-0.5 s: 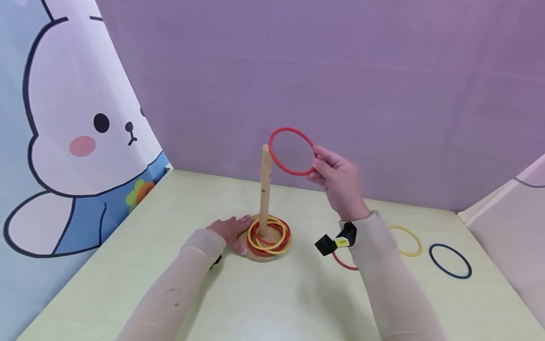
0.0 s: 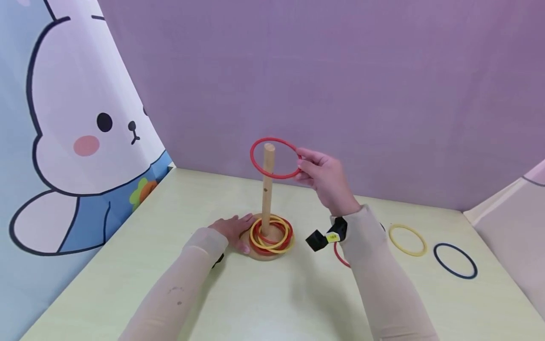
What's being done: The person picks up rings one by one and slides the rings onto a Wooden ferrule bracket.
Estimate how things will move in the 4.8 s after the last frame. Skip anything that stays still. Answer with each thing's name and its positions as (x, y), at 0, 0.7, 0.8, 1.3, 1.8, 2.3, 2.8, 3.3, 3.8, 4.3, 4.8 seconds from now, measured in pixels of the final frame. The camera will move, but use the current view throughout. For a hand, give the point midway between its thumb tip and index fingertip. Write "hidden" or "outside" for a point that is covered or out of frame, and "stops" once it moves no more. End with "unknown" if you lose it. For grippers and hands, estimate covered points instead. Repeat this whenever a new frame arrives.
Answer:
red plastic ring: (276, 158) (274, 175) (274, 176) (275, 182) (275, 186) (274, 194) (278, 205) (277, 222) (276, 227) stops
right hand: (295, 155) (291, 168) (291, 169) (290, 175) (289, 180) (288, 190) (291, 200) (290, 218) (289, 222) (289, 226) (301, 229)

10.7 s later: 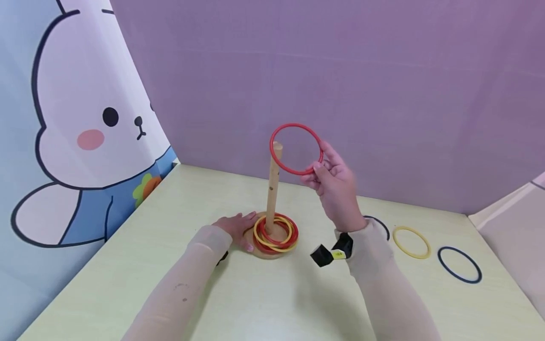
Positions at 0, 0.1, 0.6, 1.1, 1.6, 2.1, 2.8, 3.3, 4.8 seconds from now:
red plastic ring: (296, 149) (293, 149) (288, 155) (284, 168) (280, 186) (278, 202) (280, 217) (279, 225) (277, 231)
right hand: (315, 150) (312, 150) (305, 156) (301, 170) (295, 185) (293, 201) (293, 217) (292, 223) (344, 242)

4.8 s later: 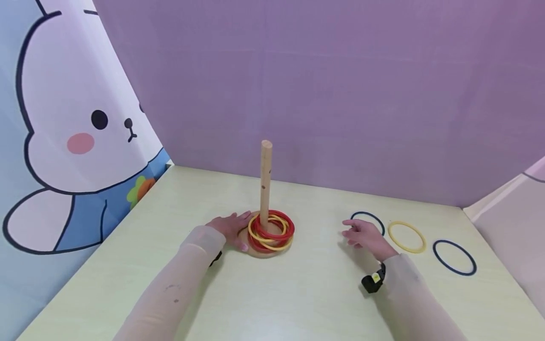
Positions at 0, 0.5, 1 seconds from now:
right hand: (341, 230) (357, 233) (359, 238)

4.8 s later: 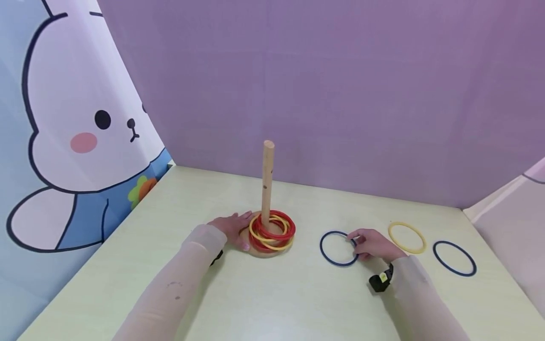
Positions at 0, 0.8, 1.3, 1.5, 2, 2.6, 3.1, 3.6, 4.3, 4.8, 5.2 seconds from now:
blue plastic ring: (339, 248) (323, 220) (315, 201) (310, 189) (292, 179) (283, 167) (279, 159) (281, 165) (281, 168) (284, 164) (281, 158)
right hand: (349, 247) (332, 225) (324, 205) (321, 191) (304, 177) (301, 163) (296, 159) (296, 166) (297, 170) (299, 166) (295, 160)

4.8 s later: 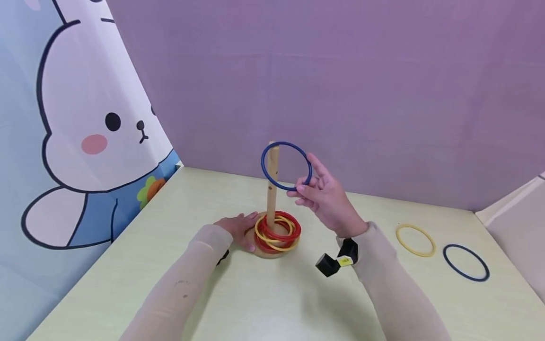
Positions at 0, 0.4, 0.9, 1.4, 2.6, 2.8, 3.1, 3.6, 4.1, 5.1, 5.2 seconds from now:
blue plastic ring: (286, 166) (283, 160) (281, 170) (281, 195) (278, 227) (280, 228) (277, 223) stops
yellow plastic ring: (416, 240) (416, 240) (416, 240) (416, 240) (416, 240) (416, 240) (416, 240) (416, 240) (416, 240) (390, 259) (390, 260)
right hand: (302, 168) (298, 162) (297, 171) (292, 195) (290, 226) (291, 226) (297, 229) (353, 232) (408, 250) (415, 263) (416, 264)

